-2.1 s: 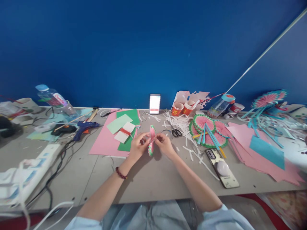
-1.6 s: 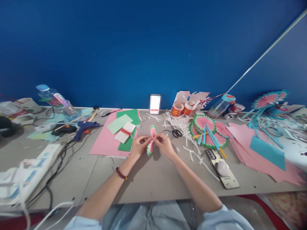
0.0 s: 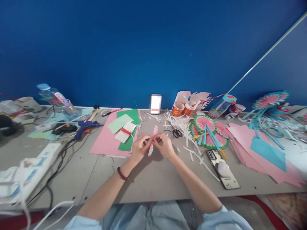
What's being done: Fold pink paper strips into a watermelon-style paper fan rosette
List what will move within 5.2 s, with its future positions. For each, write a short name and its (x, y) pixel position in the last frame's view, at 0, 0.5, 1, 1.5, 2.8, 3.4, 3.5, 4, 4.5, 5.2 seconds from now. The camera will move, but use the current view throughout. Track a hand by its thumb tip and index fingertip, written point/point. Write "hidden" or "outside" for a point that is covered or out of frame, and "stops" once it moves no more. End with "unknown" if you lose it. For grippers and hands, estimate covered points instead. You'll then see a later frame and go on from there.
left hand: (151, 140)/(152, 140) (151, 143)/(153, 143) (151, 143)/(154, 142) (152, 141)/(153, 141) (151, 138)/(147, 135) (152, 138)/(148, 136) (152, 139)/(148, 136) stops

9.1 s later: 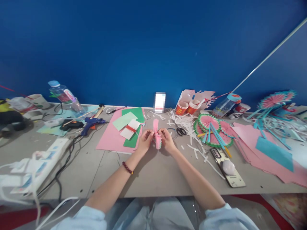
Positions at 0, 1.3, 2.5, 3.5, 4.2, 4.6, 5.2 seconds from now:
pink and green pleated paper fan: (157, 135) (157, 138) stops
left hand: (154, 132)/(153, 134) (155, 137)/(154, 136) (156, 139)/(158, 138) (158, 138)/(159, 139) (157, 137)/(150, 135) stops
right hand: (159, 131)/(160, 134) (160, 135)/(158, 136) (159, 138)/(159, 131) (161, 140)/(156, 132) (159, 138)/(153, 138) (158, 138)/(154, 138) (159, 136)/(156, 137)

